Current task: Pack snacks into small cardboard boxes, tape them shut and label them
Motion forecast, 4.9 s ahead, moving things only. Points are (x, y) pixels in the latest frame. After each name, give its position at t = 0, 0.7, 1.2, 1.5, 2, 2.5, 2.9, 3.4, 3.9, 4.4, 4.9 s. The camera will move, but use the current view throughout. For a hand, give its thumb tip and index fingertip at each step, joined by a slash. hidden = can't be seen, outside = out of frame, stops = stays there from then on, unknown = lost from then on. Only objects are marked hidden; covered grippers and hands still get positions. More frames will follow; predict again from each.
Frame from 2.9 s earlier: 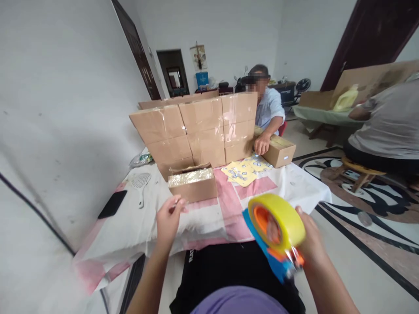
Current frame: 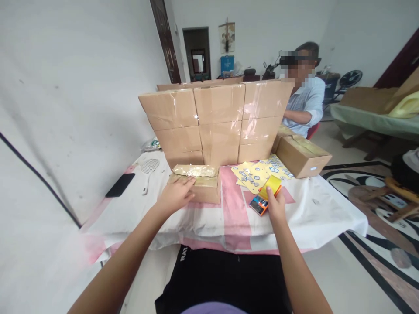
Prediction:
tape dispenser with yellow tape: (266, 195) (295, 192) (291, 189) stops
small blue and white label: hidden hidden hidden (256, 175) (215, 194) (207, 185) (189, 181) (196, 182) (198, 185) (210, 185) (207, 186)
right hand: (268, 187)/(267, 183) (298, 190)/(297, 187) (254, 177)/(259, 179) (257, 175)/(257, 177) (217, 191)/(219, 196) (219, 179)/(218, 183) (257, 242)/(262, 262) (235, 213)/(227, 212) (200, 180)/(199, 178) (237, 183)/(235, 190) (211, 195)/(209, 188)

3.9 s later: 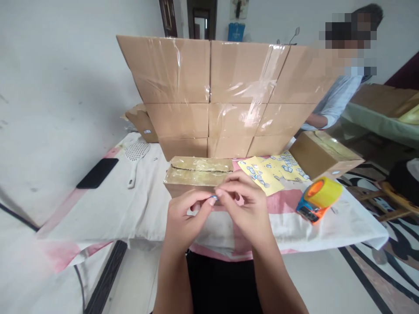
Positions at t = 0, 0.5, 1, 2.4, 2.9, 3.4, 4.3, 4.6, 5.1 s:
small blue and white label: (215, 198) (228, 194) (224, 195) (212, 189) (210, 187) (208, 188) (213, 193) (212, 192) (222, 196)
left hand: (211, 198)/(214, 200) (223, 194)/(225, 198) (220, 194)/(219, 198) (217, 187)/(210, 192) (213, 186)/(207, 188) (212, 186)/(207, 188) (215, 190)/(212, 191) (214, 189)/(211, 190) (224, 196)/(217, 198)
right hand: (221, 191)/(219, 190) (275, 200)/(270, 209) (228, 208)/(226, 198) (258, 220)/(274, 241) (274, 267)/(285, 288) unknown

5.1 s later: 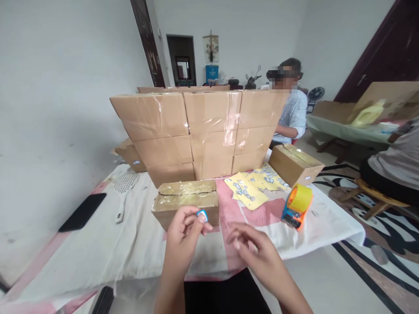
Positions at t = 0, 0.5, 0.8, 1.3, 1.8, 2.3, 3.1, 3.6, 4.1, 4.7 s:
small blue and white label: (202, 215) (215, 217) (215, 217) (222, 197) (218, 202) (217, 204) (219, 201) hidden hidden hidden
left hand: (203, 215)/(199, 218) (213, 217)/(212, 222) (212, 214)/(214, 219) (172, 208)/(169, 199) (167, 208)/(165, 200) (165, 212)/(163, 202) (167, 208)/(163, 197) (172, 207)/(170, 195) (172, 207)/(169, 198) (170, 212)/(168, 207)
right hand: (230, 248)/(222, 238) (218, 218)/(216, 225) (217, 215)/(218, 219) (223, 196)/(230, 208) (221, 200)/(222, 210) (219, 203)/(221, 210) (226, 202)/(223, 198) (208, 218)/(219, 197) (212, 223)/(220, 201) (213, 224)/(226, 197)

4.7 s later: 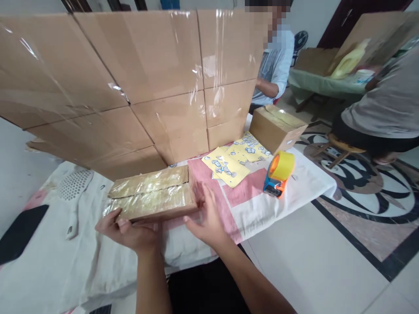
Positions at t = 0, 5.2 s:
small cardboard box: (151, 195) (168, 195)
left hand: (125, 220)/(122, 213) outside/(21, 170)
right hand: (188, 217)/(200, 184) (185, 208)/(189, 171)

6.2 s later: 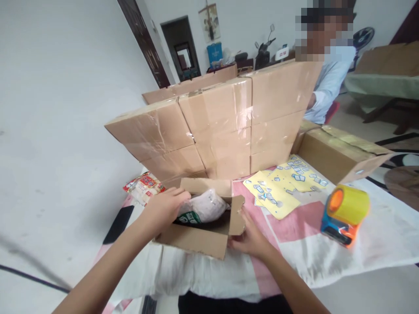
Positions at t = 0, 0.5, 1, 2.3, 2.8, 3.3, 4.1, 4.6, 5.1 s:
tape dispenser with yellow tape: (344, 215) (344, 215) (344, 215) (344, 215) (344, 214) (331, 221) (295, 251) (299, 262) outside
small cardboard box: (200, 222) (203, 230) (219, 234) (221, 227) (218, 233) (218, 237) (218, 244) stops
green and clear snack bag: (202, 209) (208, 220) (213, 226) hidden hidden hidden hidden hidden hidden
left hand: (178, 200)/(184, 205) (190, 210)/(194, 201) (193, 289)/(191, 232) (234, 243)/(228, 219) (240, 242)/(227, 227) (237, 234)/(228, 222) (299, 290)/(302, 301) outside (222, 310)/(230, 308)
right hand: (226, 240)/(227, 209) (236, 244)/(229, 210) (241, 236)/(232, 208) (291, 233)/(289, 213) (352, 207)/(366, 204) (329, 211)/(329, 206) (325, 250)/(300, 259) (328, 242)/(317, 242) outside

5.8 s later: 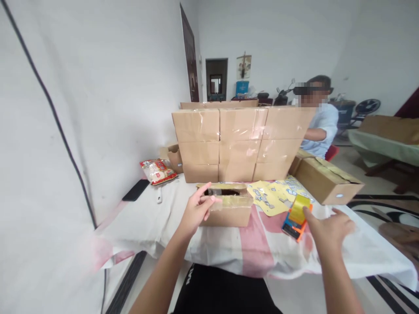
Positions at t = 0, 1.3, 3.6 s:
strip of clear tape: (215, 201) (244, 218) hidden
left hand: (217, 196)/(210, 185) (208, 206)/(203, 188) (214, 215)/(221, 208)
right hand: (303, 206)/(321, 206) (248, 204)/(247, 209) (273, 184)/(276, 183)

